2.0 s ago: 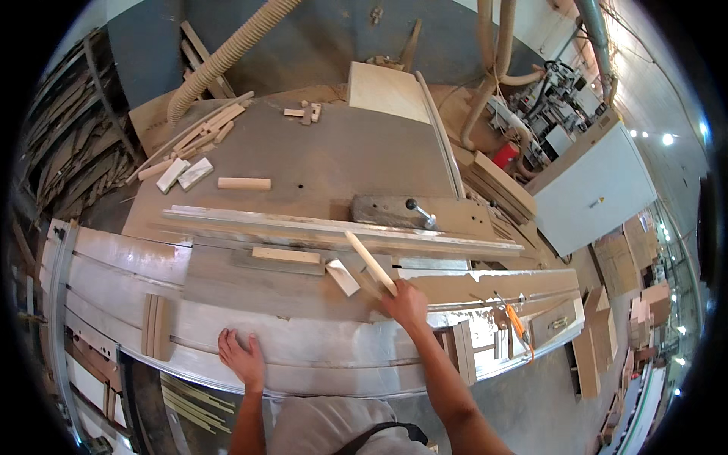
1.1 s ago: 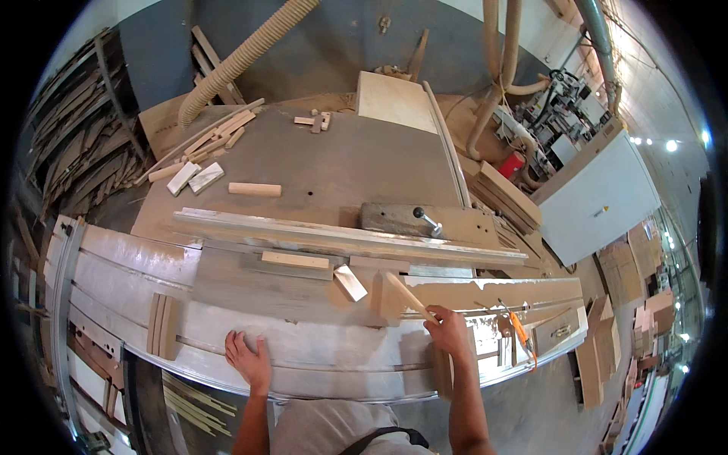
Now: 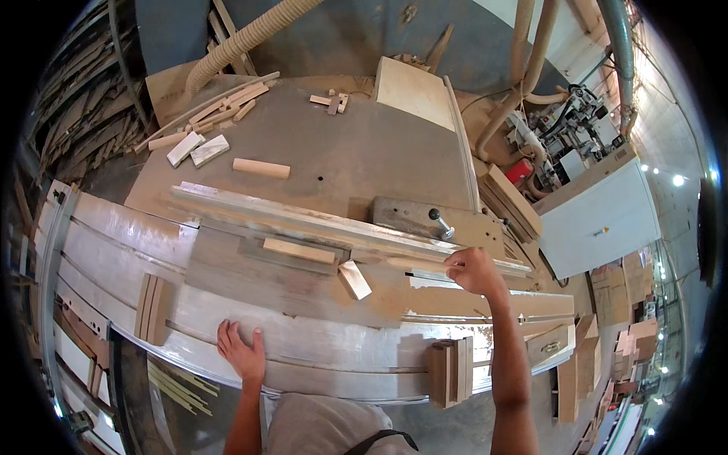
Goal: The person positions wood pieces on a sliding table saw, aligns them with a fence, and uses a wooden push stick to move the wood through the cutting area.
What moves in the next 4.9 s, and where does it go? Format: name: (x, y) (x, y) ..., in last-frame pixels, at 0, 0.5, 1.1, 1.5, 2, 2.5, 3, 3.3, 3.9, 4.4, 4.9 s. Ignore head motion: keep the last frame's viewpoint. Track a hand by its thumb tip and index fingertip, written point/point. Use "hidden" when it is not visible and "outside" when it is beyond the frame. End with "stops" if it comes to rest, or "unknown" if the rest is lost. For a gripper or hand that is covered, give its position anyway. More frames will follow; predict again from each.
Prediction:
pointed wooden push stick: (423, 265) (396, 259) (368, 248) (348, 244) (280, 232) (310, 321) (331, 344) (361, 350) (393, 349) (389, 345) (432, 321)
narrow brown fiberboard strip: (370, 260) (332, 249) (300, 241) (278, 235) (225, 227) (223, 226) (195, 215) (205, 245) (242, 330) (321, 293) (386, 264)
left hand: (255, 332)/(236, 324) (263, 333)/(238, 325) (266, 335)/(240, 325) (270, 334)/(241, 325) (269, 335)/(242, 325) (216, 273)/(204, 269) (182, 205)/(182, 206) (182, 236)/(186, 237) (232, 340)/(225, 324) (298, 309)/(302, 290) (368, 273)/(371, 259)
right hand: (451, 273)/(448, 265) (431, 266)/(427, 258) (405, 250)/(399, 242) (383, 245)/(377, 237) (307, 240)/(303, 231) (343, 343)/(338, 327) (357, 371)/(354, 353) (381, 368)/(383, 356) (403, 353)/(415, 338) (405, 360)/(407, 351) (448, 346)/(451, 342)

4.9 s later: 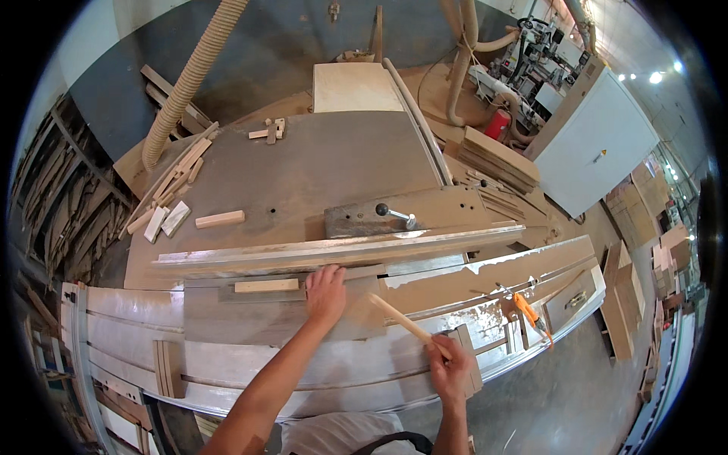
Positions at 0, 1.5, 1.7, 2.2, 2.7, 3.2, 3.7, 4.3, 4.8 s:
pointed wooden push stick: (406, 323) (385, 265) (387, 264) (362, 267) (339, 266) (306, 267) (254, 271) (308, 339) (333, 359)
narrow brown fiberboard strip: (355, 273) (329, 276) (328, 276) (301, 276) (277, 276) (245, 277) (206, 283) stops
left hand: (341, 287)/(340, 272) (246, 378)/(228, 372) (247, 378)/(229, 372) (248, 378)/(229, 372) (250, 379)/(230, 372) (251, 379)/(231, 372) (254, 379)/(232, 373) (196, 310)/(179, 306) (190, 297)/(190, 295)
right hand: (430, 346)/(432, 340) (415, 255)/(418, 254) (420, 256)/(423, 255) (396, 258)/(398, 257) (368, 256)/(372, 254) (333, 256)/(335, 254) (276, 263)/(277, 260) (344, 356)/(342, 345) (373, 379)/(371, 370)

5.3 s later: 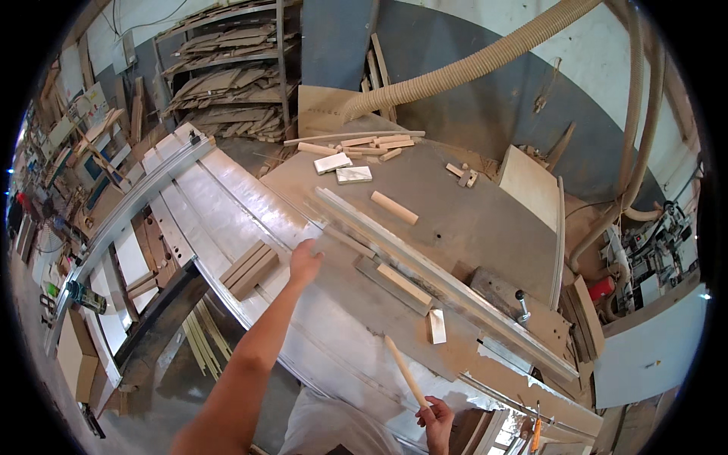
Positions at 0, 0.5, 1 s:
narrow brown fiberboard strip: (350, 242) (352, 245) (295, 278)
left hand: (321, 255)/(316, 244) (337, 246)/(343, 236) (289, 295)/(283, 285)

